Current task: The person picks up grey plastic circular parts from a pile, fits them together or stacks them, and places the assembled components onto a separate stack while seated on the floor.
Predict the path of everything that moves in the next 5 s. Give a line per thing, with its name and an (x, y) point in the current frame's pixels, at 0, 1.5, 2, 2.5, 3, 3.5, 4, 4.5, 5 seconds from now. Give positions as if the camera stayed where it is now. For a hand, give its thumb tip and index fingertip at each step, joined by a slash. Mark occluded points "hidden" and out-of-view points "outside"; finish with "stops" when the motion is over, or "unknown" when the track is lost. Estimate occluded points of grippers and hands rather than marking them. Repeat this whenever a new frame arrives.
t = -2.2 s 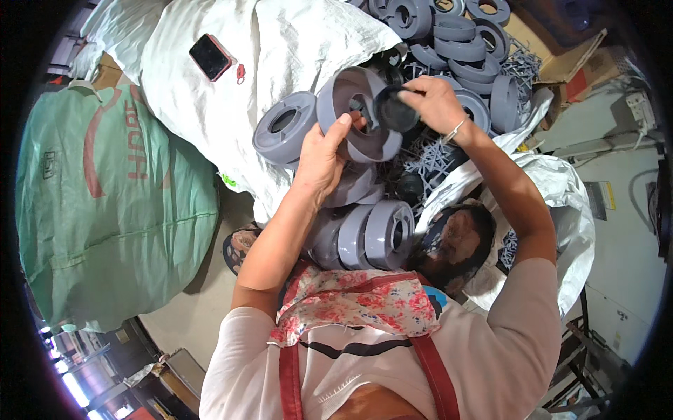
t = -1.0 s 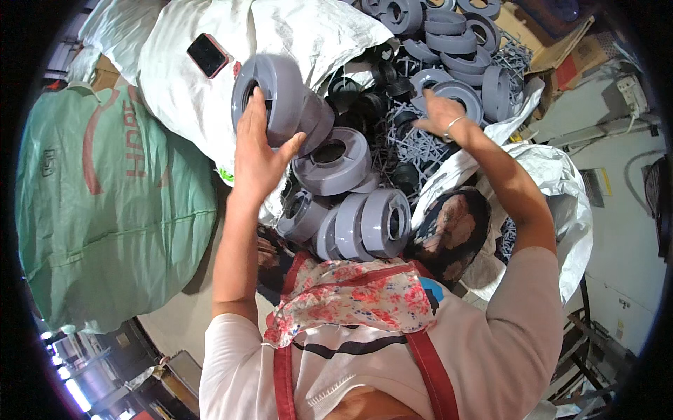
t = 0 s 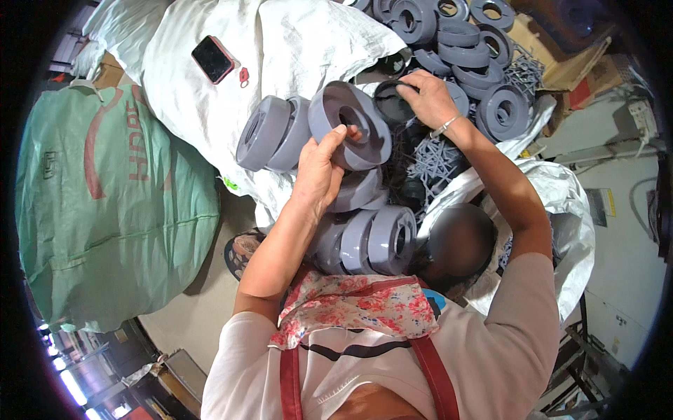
grey plastic ring: (350, 126) (346, 175) (336, 159) (256, 106) (246, 123) stops
grey plastic ring: (452, 99) (452, 99) (452, 99) (452, 99) (420, 122) (348, 114) (359, 135) (353, 171) (331, 157)
black threaded insert: (394, 101) (362, 172) (352, 158) (240, 115) hidden hidden hidden hidden hidden
black threaded insert: hidden hidden hidden hidden hidden (403, 95) (375, 131) (366, 162) (348, 150)
left hand: (337, 124)/(350, 123) (328, 184)/(338, 161) (341, 193)/(336, 167) (291, 160)/(240, 110) (362, 124)/(345, 92) (334, 119)/(330, 102) (343, 146)/(351, 133) (326, 170)/(343, 155) (339, 188)/(332, 154)
right hand: (401, 90)/(403, 85) (374, 191)/(348, 143) (353, 174)/(367, 160) (410, 123)/(414, 112) (438, 97)/(432, 113) (400, 105)/(406, 89) (384, 162)/(364, 103) (389, 171)/(347, 170) (351, 172)/(365, 133)

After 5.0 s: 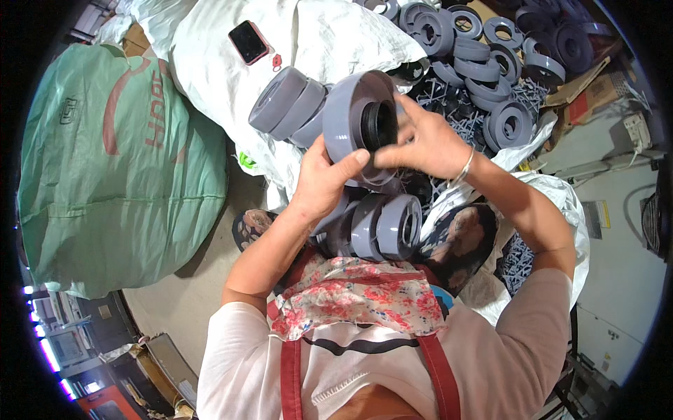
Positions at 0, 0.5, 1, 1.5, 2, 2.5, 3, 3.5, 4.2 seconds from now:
grey plastic ring: (363, 128) (362, 141) (345, 130) (278, 84) (271, 80) stops
grey plastic ring: (510, 125) (510, 125) (510, 125) (514, 121) (402, 97) (373, 92) (364, 105) (386, 105) (345, 154)
black threaded insert: (377, 125) (368, 139) (362, 129) hidden hidden hidden hidden hidden hidden
black threaded insert: hidden hidden hidden hidden hidden hidden (421, 107) (397, 112) (372, 143)
left hand: (369, 153)/(362, 128) (343, 135)/(347, 135) (357, 162)/(347, 135) (285, 88)/(256, 70) (379, 91)/(380, 96) (366, 107)/(366, 108) (361, 119)/(356, 113) (374, 116)/(374, 109) (359, 173)/(354, 148)
right hand: (379, 143)/(390, 117) (388, 152)/(360, 141) (365, 148)/(379, 137) (470, 123)/(495, 113) (427, 135)/(425, 110) (426, 118)/(427, 104) (417, 119)/(429, 92) (402, 131)/(396, 85) (361, 156)/(369, 134)

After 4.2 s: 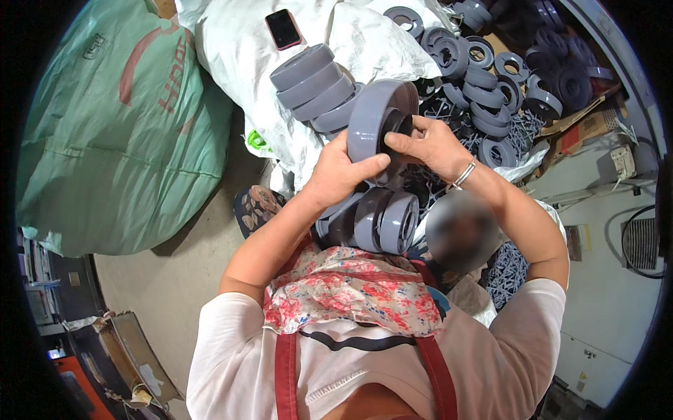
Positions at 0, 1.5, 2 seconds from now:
grey plastic ring: (324, 100) (324, 100) (342, 109)
grey plastic ring: (311, 85) (311, 85) (327, 93)
grey plastic ring: (302, 67) (302, 67) (317, 73)
grey plastic ring: (383, 128) (272, 50) (297, 51)
grey plastic ring: (336, 113) (336, 113) (354, 126)
grey plastic ring: (339, 131) (339, 131) (357, 142)
left hand: (385, 153)/(379, 133) (295, 84)/(280, 47) (297, 82)/(286, 36)
right hand: (387, 140)/(391, 127) (387, 89)/(384, 112) (381, 101)/(381, 100)

